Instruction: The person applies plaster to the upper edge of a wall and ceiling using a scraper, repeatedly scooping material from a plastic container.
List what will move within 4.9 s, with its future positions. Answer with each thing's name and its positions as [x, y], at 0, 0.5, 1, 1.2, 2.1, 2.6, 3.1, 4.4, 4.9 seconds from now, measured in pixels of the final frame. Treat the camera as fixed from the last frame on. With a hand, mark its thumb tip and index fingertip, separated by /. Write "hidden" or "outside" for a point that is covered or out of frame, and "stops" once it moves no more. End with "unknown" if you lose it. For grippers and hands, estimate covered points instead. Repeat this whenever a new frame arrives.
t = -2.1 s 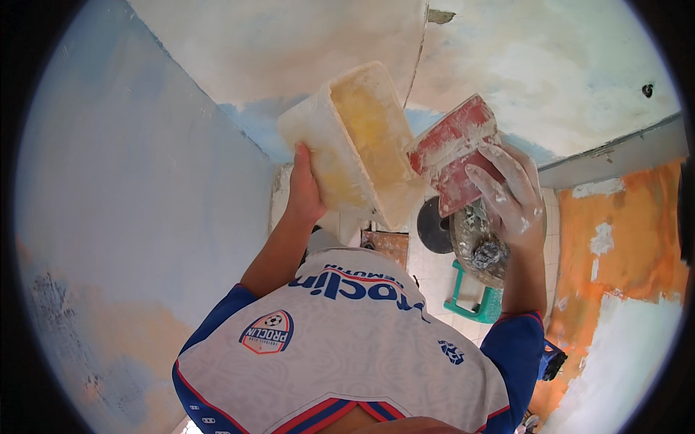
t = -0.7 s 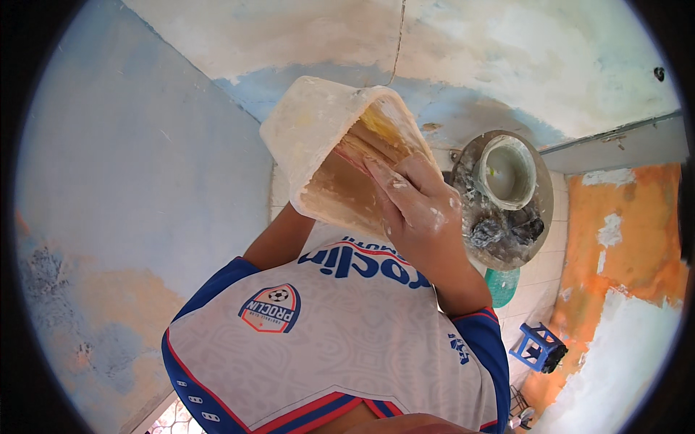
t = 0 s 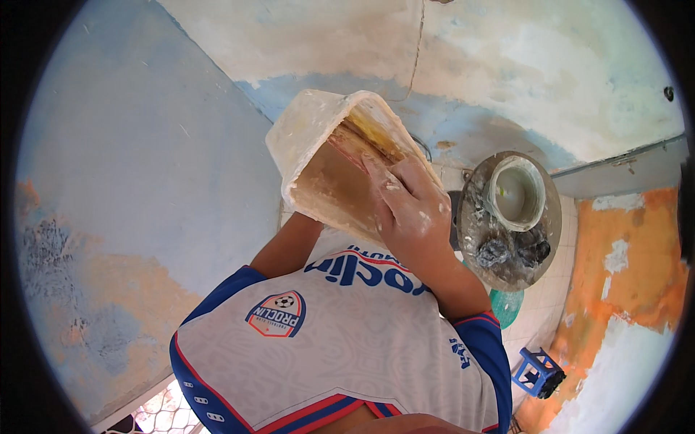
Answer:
rectangular plastic plaster container: [345, 163] [343, 143] [281, 126] [247, 131] [206, 147] hidden hidden hidden [207, 170]
red plaster scraper: [362, 150] [368, 148] [310, 114] [280, 108] [284, 99] [284, 105] [285, 92] [285, 100] [273, 102]
left hand: [299, 149]/[340, 123] [281, 148]/[315, 115] [235, 140]/[261, 118] [207, 144]/[232, 126] [180, 146]/[198, 138] unknown
right hand: [378, 185]/[366, 161] [392, 183]/[384, 161] [332, 123]/[333, 110] [290, 110]/[294, 102] [285, 99]/[295, 100] [286, 102]/[294, 102] [287, 98]/[295, 99] [284, 104]/[288, 105] [278, 104]/[282, 101]

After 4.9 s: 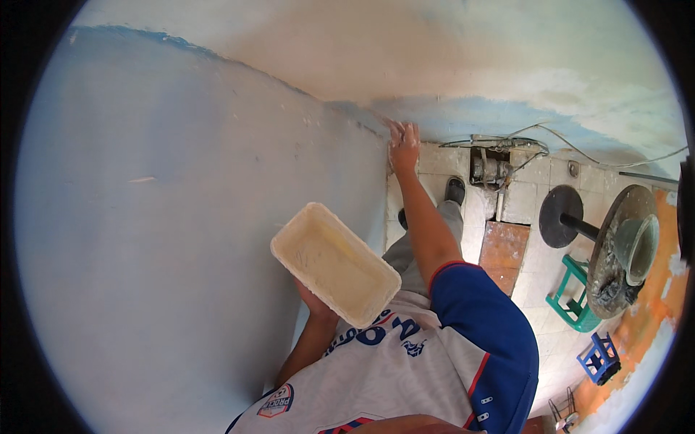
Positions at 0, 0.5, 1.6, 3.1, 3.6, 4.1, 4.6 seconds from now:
rectangular plastic plaster container: [336, 265] [340, 257] [331, 218] hidden [427, 234] [358, 253] [327, 276]
red plaster scraper: [390, 124] [403, 101] [479, 151] [543, 338] [555, 352] [499, 213] [435, 138]
left hand: [297, 269]/[317, 250] [302, 263]/[325, 242] [275, 236]/[300, 200] unknown
right hand: [398, 126]/[403, 122] [414, 112]/[420, 109] [490, 168]/[493, 163] [570, 344]/[566, 344] [573, 345]/[575, 379] [521, 235]/[525, 224] [444, 145]/[451, 133]

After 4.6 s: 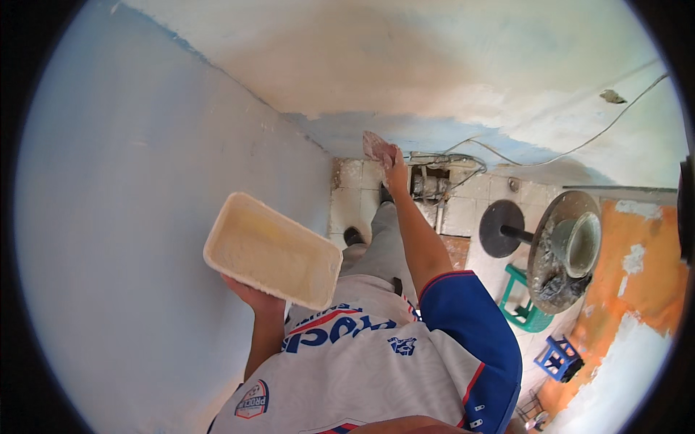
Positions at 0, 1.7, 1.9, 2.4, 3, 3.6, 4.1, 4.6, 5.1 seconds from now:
rectangular plastic plaster container: [274, 252] hidden hidden [268, 249] hidden hidden [275, 249] [281, 233] [295, 224]
red plaster scraper: [378, 149] [387, 125] [404, 125] [393, 132] [397, 125] [387, 131] [391, 123] [420, 171] [330, 271]
right hand: [385, 154]/[393, 145] [401, 134]/[406, 129] [405, 136]/[410, 131] [401, 139]/[405, 133] [401, 136]/[407, 134] [395, 136]/[405, 133] [396, 129]/[408, 127] [424, 184]/[435, 180] [385, 305]/[362, 299]

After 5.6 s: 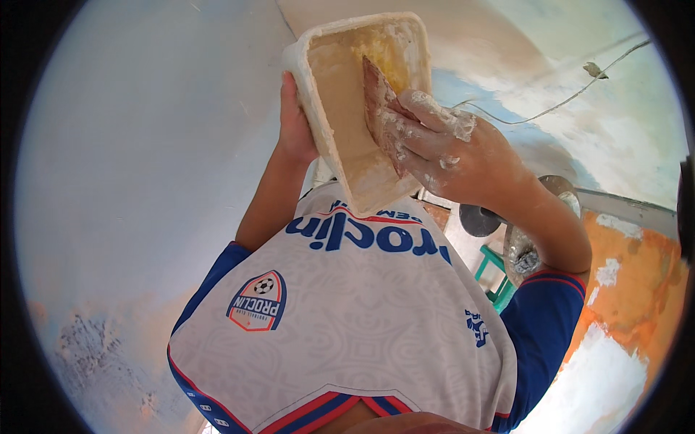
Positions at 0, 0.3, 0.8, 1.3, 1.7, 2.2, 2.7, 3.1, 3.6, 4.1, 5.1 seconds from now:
rectangular plastic plaster container: [356, 109] [389, 110] [392, 121] [359, 129] [318, 131] [277, 134] [275, 133] [280, 135] [282, 132] [280, 135] [276, 142]
red plaster scraper: [384, 114] [423, 129] [445, 161] [451, 142] [430, 99] [404, 67] [399, 64] [400, 69] [397, 59] [418, 66] [428, 81]
left hand: [280, 74]/[339, 56] [306, 74]/[372, 55] [316, 105]/[375, 80] [298, 131]/[333, 107] [263, 134]/[296, 112] [230, 126]/[255, 112] [231, 123]/[260, 108] stops
right hand: [420, 157]/[405, 142] [456, 169]/[443, 154] [477, 180]/[469, 164] [475, 147]/[477, 133] [446, 107]/[448, 102] [415, 73]/[418, 70] [414, 76]/[414, 72] [414, 79]/[414, 77] [411, 76]/[411, 71] [427, 82]/[427, 75] [429, 94]/[429, 87]

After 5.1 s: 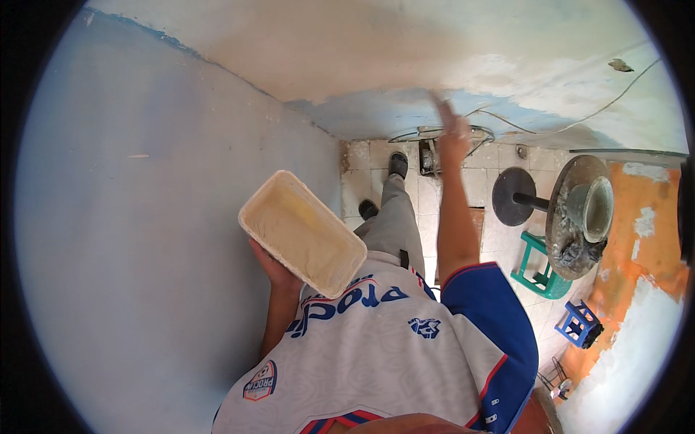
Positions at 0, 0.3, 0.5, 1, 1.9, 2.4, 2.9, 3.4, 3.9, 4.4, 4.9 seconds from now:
rectangular plastic plaster container: [302, 233] [306, 233] [309, 233] [311, 229] [311, 240] [303, 229] [305, 228] [306, 227] [310, 234] [310, 233] [316, 227]
red plaster scraper: [441, 106] [428, 91] [432, 113] [403, 116] [434, 107] [439, 110] [463, 107] [385, 103] [393, 110] [404, 102] [417, 99]
right hand: [446, 121]/[445, 114] [443, 109]/[441, 98] [444, 125]/[440, 117] [419, 127]/[414, 116] [447, 118]/[444, 111] [447, 120]/[445, 112] [470, 122]/[468, 114] [400, 112]/[401, 110] [409, 114]/[410, 113] [422, 107]/[424, 106] [424, 107]/[429, 105]

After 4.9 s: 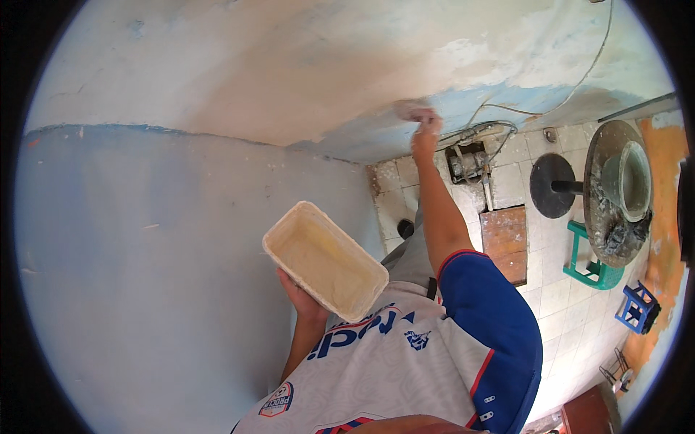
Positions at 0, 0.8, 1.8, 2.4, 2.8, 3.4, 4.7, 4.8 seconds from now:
rectangular plastic plaster container: [325, 261] [325, 262] [331, 233] [368, 224] [443, 215] [507, 225] [520, 206] [515, 215]
red plaster scraper: [414, 111] [389, 120] [463, 152] [540, 266] [554, 307] [577, 323] [556, 318] [558, 320]
left hand: [278, 267]/[301, 242] [278, 269]/[299, 245] [282, 252]/[303, 225] [288, 244]/[312, 191] [336, 248]/[387, 172] [385, 237]/[461, 163] [404, 212]/[500, 154] [401, 224]/[503, 158]
right hand: [422, 117]/[428, 114] [405, 122]/[408, 121] [473, 162]/[481, 154] [569, 307]/[588, 295] [592, 337]/[585, 337] [604, 331]/[602, 328] [590, 307]/[573, 314] [594, 306]/[579, 315]

